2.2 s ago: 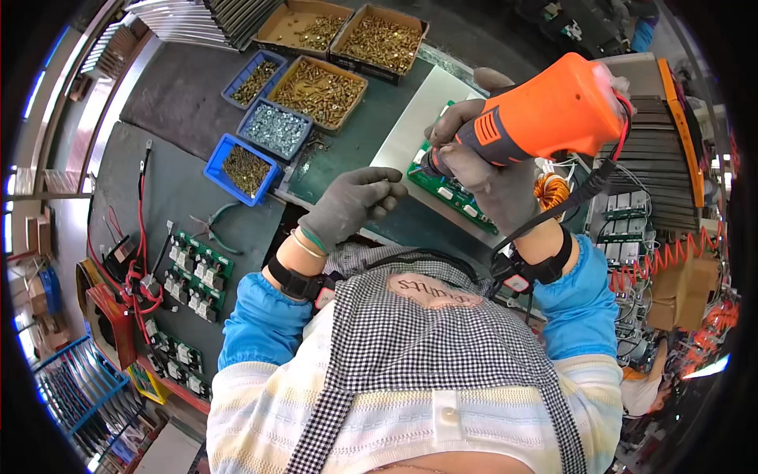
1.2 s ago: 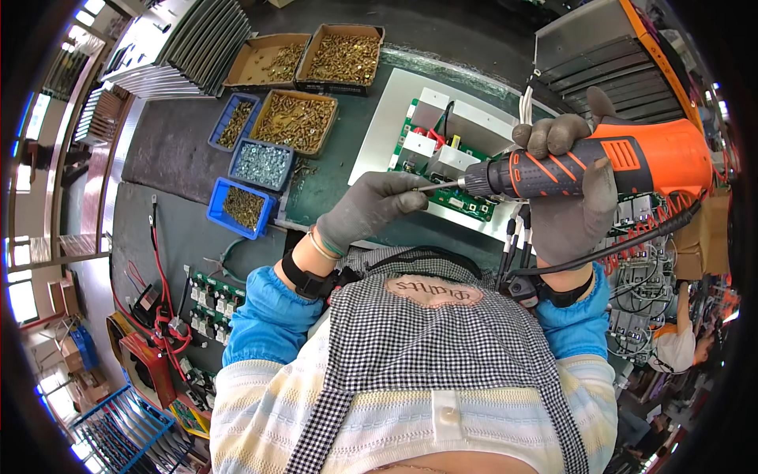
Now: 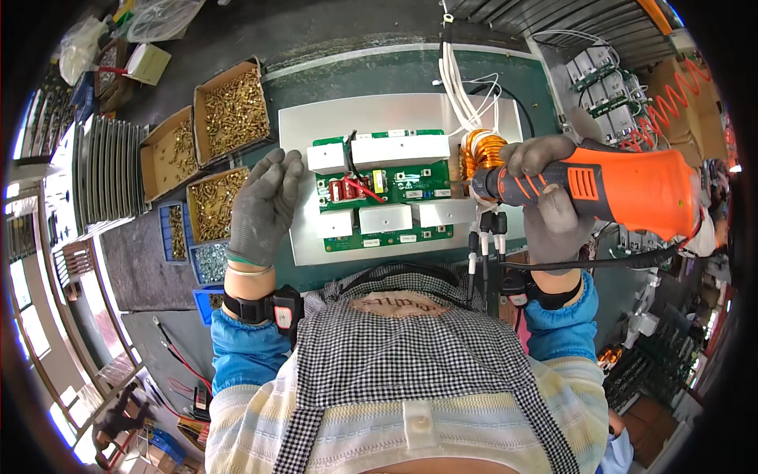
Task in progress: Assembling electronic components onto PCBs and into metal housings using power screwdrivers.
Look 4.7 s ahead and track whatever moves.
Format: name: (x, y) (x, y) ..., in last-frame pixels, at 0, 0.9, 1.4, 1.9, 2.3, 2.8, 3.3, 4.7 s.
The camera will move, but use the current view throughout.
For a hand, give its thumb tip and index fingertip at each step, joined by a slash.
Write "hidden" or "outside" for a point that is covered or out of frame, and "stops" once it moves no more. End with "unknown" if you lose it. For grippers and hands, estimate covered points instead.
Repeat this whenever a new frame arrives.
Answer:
orange electric screwdriver: (586, 185) (643, 161) (505, 171) (520, 126) (543, 126) (533, 158) (513, 155) (617, 82)
left hand: (273, 172)/(280, 154) (281, 188)/(291, 163) (304, 219)/(325, 182) (321, 196)/(318, 173) (299, 186)/(292, 157) (275, 185)/(278, 169) (213, 242)/(209, 227) (219, 199)/(225, 198)

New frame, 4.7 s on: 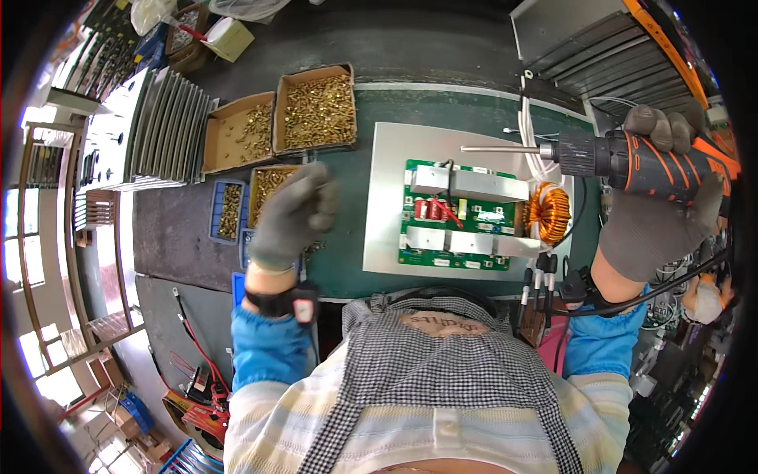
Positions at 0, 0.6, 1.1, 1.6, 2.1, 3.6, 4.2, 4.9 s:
orange electric screwdriver: (661, 166) (623, 154) (618, 162) (649, 168) (626, 173) (607, 112) (604, 115) (591, 142)
left hand: (311, 188)/(316, 189) (391, 173)/(405, 176) (420, 183)/(416, 177) (374, 148)/(381, 131) (382, 139)/(388, 128) (404, 119)/(421, 144) (424, 118)/(430, 129) (378, 135)/(386, 127)
right hand: (713, 187)/(680, 119) (683, 167)/(629, 61) (662, 156)/(616, 80) (650, 149)/(651, 109) (598, 168)/(604, 145) (655, 113)/(602, 42) (646, 102)/(618, 70) (561, 140)/(568, 107)

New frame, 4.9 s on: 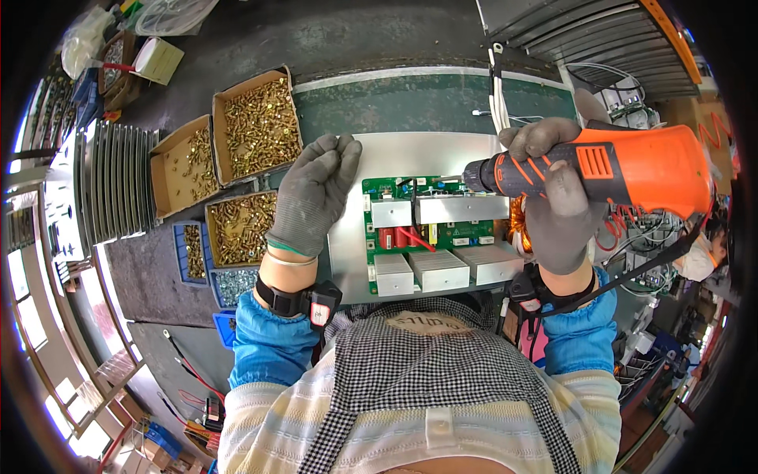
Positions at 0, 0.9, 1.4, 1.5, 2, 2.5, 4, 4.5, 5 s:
orange electric screwdriver: (592, 168) (642, 158) (616, 173) (605, 158) (512, 120) (440, 113) (545, 216) (571, 233) (571, 233)
copper toroidal coil with cables: (519, 223) (519, 223) (519, 223) (519, 223) hidden hidden (533, 218) (513, 182) (520, 207)
left hand: (326, 152)/(333, 139) (337, 163)/(375, 172) (333, 171)/(376, 185) (335, 171)/(375, 172) (301, 170)/(311, 153) (310, 182)/(311, 161) (506, 278)/(525, 250) (513, 231)/(515, 216) (493, 253)/(512, 232)
right hand: (553, 167)/(562, 115) (721, 216)/(655, 52) (681, 186)/(640, 54) (670, 164)/(632, 54) (458, 127)/(485, 40) (358, 165)/(357, 77) (540, 211)/(535, 202) (521, 283)/(528, 272) (495, 283)/(494, 277)

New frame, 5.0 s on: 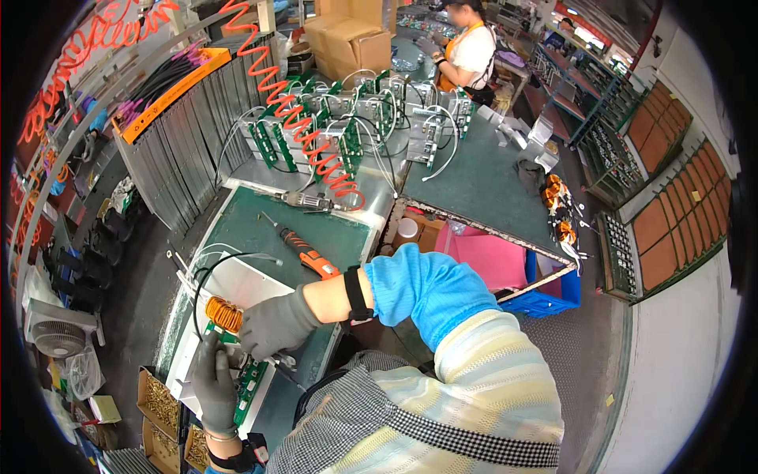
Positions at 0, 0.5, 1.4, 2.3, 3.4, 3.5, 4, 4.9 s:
left hand: (218, 356)/(215, 336) (229, 361)/(230, 343) (258, 366)/(240, 342) (253, 330)/(239, 343) (227, 337)/(228, 329) (229, 334)/(229, 328) (224, 336)/(222, 330) (223, 341)/(215, 347)
right hand: (277, 354)/(268, 354) (278, 337)/(264, 346) (258, 333)/(250, 332) (286, 354)/(277, 345) (255, 346)/(267, 343) (256, 346)/(267, 343) (266, 336)/(264, 322) (267, 334)/(223, 322)

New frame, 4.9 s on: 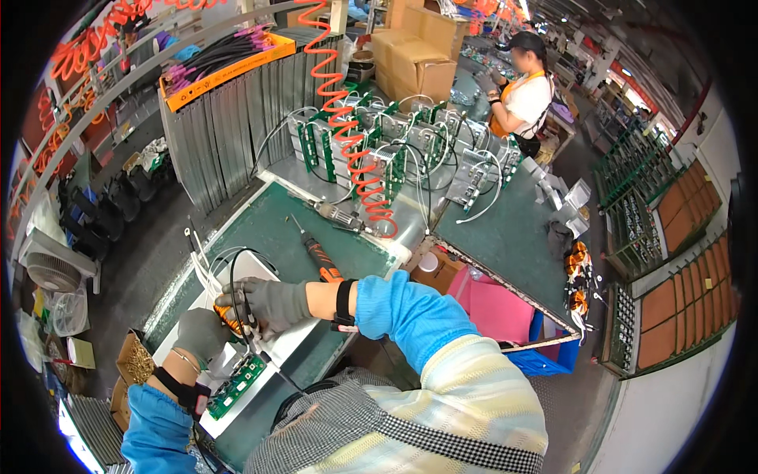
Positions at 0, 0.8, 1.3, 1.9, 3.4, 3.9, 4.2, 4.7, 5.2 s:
left hand: (223, 333)/(213, 336) (233, 331)/(219, 331) (238, 309)/(224, 307) (217, 334)/(218, 308) (213, 347)/(216, 338) (145, 364)/(141, 349) (171, 454)/(169, 451) (153, 424)/(145, 423) (145, 407)/(145, 403)
right hand: (270, 339)/(229, 317) (267, 340)/(245, 326) (286, 369)/(272, 348) (254, 345)/(265, 345) (251, 335)/(266, 319) (344, 263)/(347, 247) (405, 215)/(406, 211) (400, 249)/(396, 228) (390, 263)/(378, 247)

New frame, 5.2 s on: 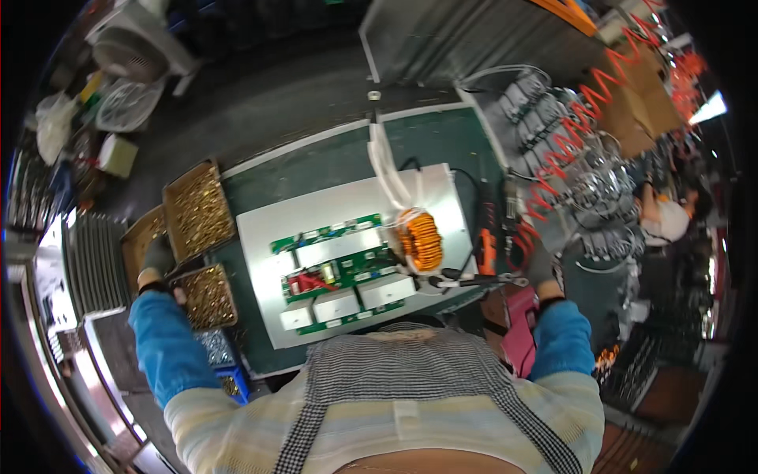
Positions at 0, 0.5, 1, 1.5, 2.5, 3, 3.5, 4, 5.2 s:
silver pneumatic screwdriver: (512, 204) (510, 198) (586, 209) (585, 433) (603, 242) (559, 276) (547, 308) (486, 266) (449, 236)
brass screw: hidden hidden hidden (333, 302) (389, 268) (409, 280) (407, 294) hidden hidden
left hand: (168, 244)/(168, 239) (154, 254)/(153, 250) (143, 261)/(143, 250) (326, 323)/(331, 281) (392, 284)/(361, 254) (416, 322)/(401, 292) (426, 300)/(408, 296) (427, 297)/(408, 293) (431, 292)/(419, 294)
right hand: (515, 255)/(514, 234) (507, 201)/(497, 189) (559, 183)/(572, 158) (625, 332)/(665, 255) (589, 163)/(572, 115) (488, 220)/(488, 171) (465, 248)/(468, 208) (411, 269)/(380, 231) (388, 249)/(356, 219)

